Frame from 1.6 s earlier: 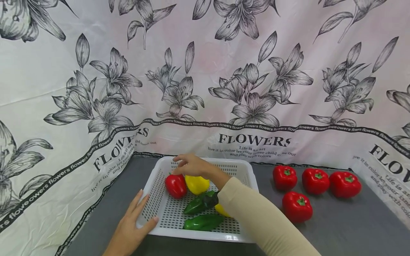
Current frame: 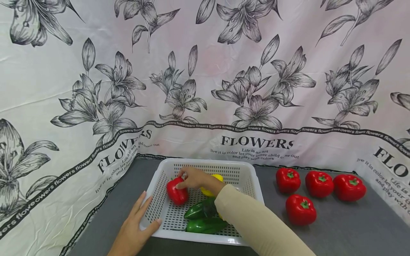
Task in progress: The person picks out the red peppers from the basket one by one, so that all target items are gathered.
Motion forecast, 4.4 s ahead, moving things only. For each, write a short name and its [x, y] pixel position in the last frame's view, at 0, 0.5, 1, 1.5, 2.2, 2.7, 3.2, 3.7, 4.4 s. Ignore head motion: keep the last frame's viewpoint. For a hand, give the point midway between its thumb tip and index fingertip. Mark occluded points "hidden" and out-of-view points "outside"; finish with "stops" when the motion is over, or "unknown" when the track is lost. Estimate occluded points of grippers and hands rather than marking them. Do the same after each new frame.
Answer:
red bell pepper: [177, 191] [174, 196] [175, 192] [174, 187] [185, 188] [203, 189] [229, 185] [259, 178] [297, 173]
right hand: [181, 182] [178, 188] [179, 186] [179, 183] [190, 183] [210, 183] [237, 180] [268, 174] [308, 170]

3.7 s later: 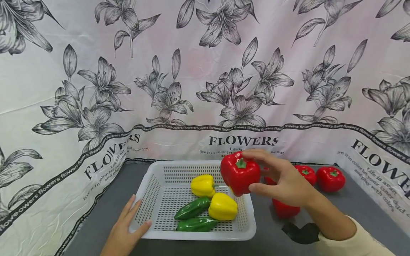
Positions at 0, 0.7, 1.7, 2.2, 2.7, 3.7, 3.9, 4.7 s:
red bell pepper: [240, 174] [276, 167] [314, 172] [324, 180] [322, 189] [317, 202] stops
right hand: [249, 170] [285, 163] [323, 170] [331, 176] [328, 185] [322, 198] [322, 198] [327, 194]

